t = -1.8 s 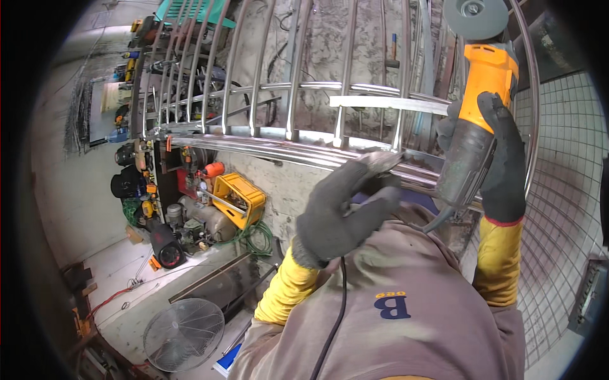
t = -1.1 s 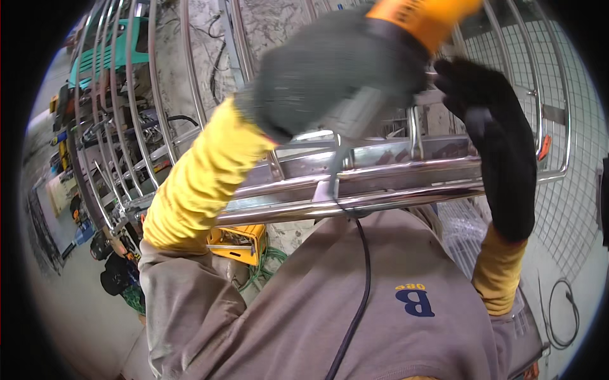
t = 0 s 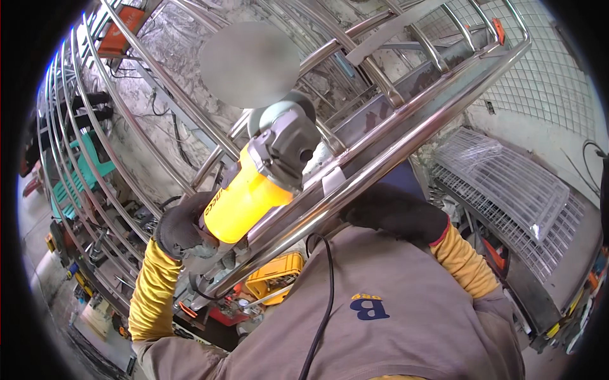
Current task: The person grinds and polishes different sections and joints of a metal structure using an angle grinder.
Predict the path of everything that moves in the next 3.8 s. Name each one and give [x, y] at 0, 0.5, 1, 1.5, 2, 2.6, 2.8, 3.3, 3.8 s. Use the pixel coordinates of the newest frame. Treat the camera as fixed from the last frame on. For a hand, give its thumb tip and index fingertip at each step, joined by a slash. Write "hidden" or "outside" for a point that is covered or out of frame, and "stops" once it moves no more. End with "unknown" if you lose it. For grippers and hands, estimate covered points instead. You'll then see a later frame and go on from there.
orange angle grinder: [243, 204] [257, 163] [322, 139] [232, 114] [193, 165] [226, 86] [248, 42] outside outside
flat metal strip: [400, 23] [400, 23] [400, 23] [411, 19] outside outside stops
left hand: [221, 252]/[234, 208] [241, 206]/[241, 157] [302, 179]/[307, 138] [246, 154]/[246, 118] [212, 200]/[206, 168] [229, 134]/[240, 108] [237, 90]/[259, 69] [219, 67]/[266, 12] [233, 2]/outside
right hand: [356, 218]/[340, 204] [398, 176]/[384, 164] [397, 147]/[388, 130] [417, 35]/[405, 14] outside [480, 81]/[473, 53] [487, 115]/[476, 97] [428, 139]/[413, 122] [446, 147]/[433, 129]

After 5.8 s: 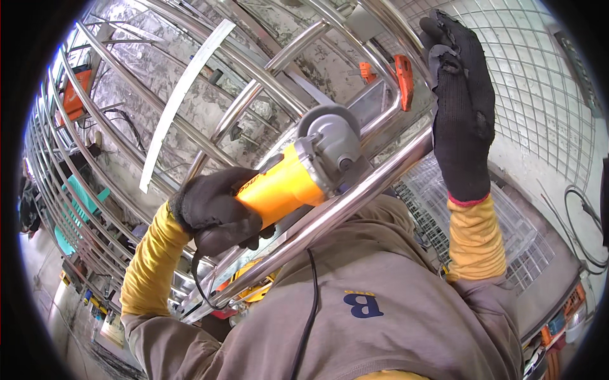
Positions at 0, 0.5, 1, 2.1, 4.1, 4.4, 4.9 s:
orange angle grinder: [278, 190] [279, 194] [286, 186] [226, 240] [305, 109] [330, 82] [293, 93]
left hand: [252, 224]/[270, 204] [254, 224]/[270, 210] [260, 223]/[273, 204] [218, 278]/[231, 231] [349, 200]/[258, 150] [362, 203]/[272, 151] [361, 189]/[315, 168]
right hand: [453, 54]/[438, 18] [458, 56]/[444, 18] [458, 56]/[444, 18] [462, 62]/[449, 23] [326, 146]/[307, 110] [357, 83]/[331, 71] [313, 102]/[296, 90]

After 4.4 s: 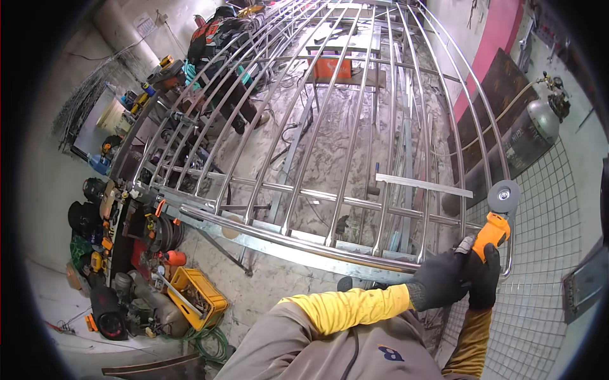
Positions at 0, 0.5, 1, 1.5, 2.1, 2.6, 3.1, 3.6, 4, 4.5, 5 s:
orange angle grinder: [488, 238] [487, 230] [512, 216] [501, 214] [491, 239] [488, 248] [490, 248] [486, 248] [484, 248] [492, 251] [482, 249]
left hand: [466, 284]/[464, 238] [474, 274]/[466, 257] [425, 261]/[415, 235] [400, 247]/[396, 236] [386, 246]/[383, 237] [384, 247]/[381, 236] [386, 244]/[384, 232] [388, 244]/[386, 232] unknown
right hand: [487, 249]/[478, 242] [485, 238]/[477, 233] [511, 224]/[506, 206] [505, 229]/[494, 209] [502, 252]/[481, 234] [503, 256]/[485, 242] [505, 258]/[488, 245] [501, 257]/[486, 243] [501, 256]/[486, 243] [507, 262]/[492, 246] [500, 257]/[487, 243]

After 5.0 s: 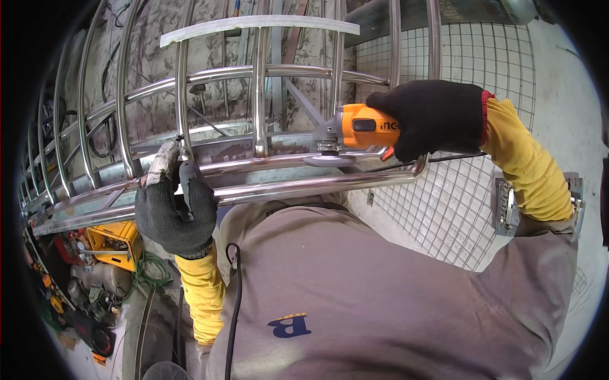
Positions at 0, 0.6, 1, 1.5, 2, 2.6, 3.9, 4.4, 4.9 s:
orange angle grinder: [376, 127] [380, 129] [382, 130] [373, 128] [406, 98] [360, 65] [345, 122] [345, 115] [341, 104]
left hand: [181, 162]/[172, 144] [180, 161]/[170, 143] [178, 163]/[170, 145] [180, 162]/[171, 146] [174, 167]/[165, 150] [245, 174]/[231, 135] [62, 226]/[47, 224] [46, 192]/[36, 190] [44, 187]/[38, 180]
right hand: [408, 151]/[386, 117] [409, 157]/[389, 120] [409, 157]/[390, 122] [405, 154]/[386, 119] [420, 144]/[390, 90] [356, 82]/[345, 56] [362, 133]/[332, 87] [371, 129]/[324, 78] [360, 113]/[326, 64]

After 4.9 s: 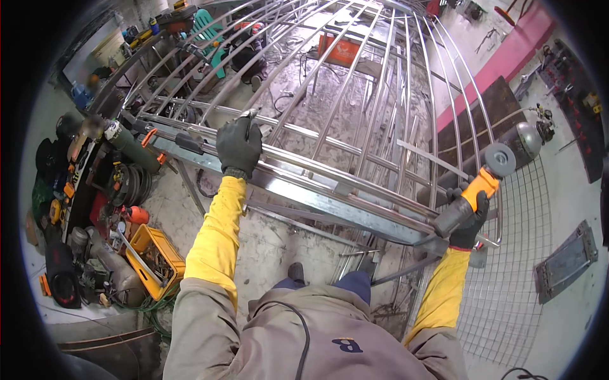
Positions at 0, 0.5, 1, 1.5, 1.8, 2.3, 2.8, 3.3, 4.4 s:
orange angle grinder: [477, 194] [472, 187] [468, 190] [464, 189] [463, 190] [461, 190] [454, 184] [461, 190] [457, 188]
left hand: [256, 125]/[252, 115] [260, 123]/[257, 111] [262, 127]/[258, 117] [262, 127]/[256, 117] [258, 128]/[255, 115] [333, 73]/[316, 49] [290, 98]/[284, 91] [282, 125]/[273, 127] [274, 137]/[268, 136]
right hand: [484, 194]/[472, 179] [477, 184]/[466, 177] [474, 186]/[463, 180] [470, 184]/[457, 180] [473, 186]/[461, 181] [469, 189]/[457, 185] [458, 182]/[446, 179] [467, 186]/[457, 178] [462, 187]/[449, 183]

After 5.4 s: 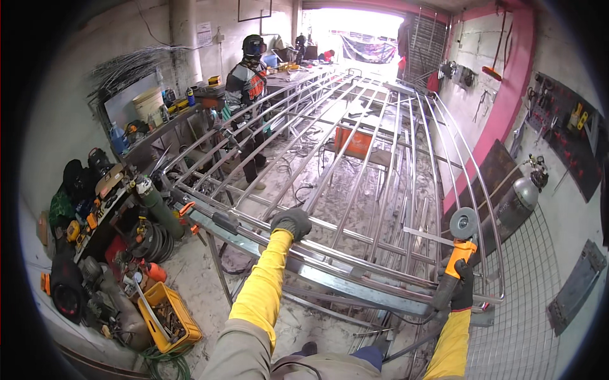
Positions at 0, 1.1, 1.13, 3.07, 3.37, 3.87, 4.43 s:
left hand: [306, 221]/[300, 221] [362, 211]/[357, 209] [346, 218]/[340, 217] [328, 227]/[318, 229] [329, 224]/[321, 225] [327, 227]/[320, 227] [326, 231]/[315, 230]

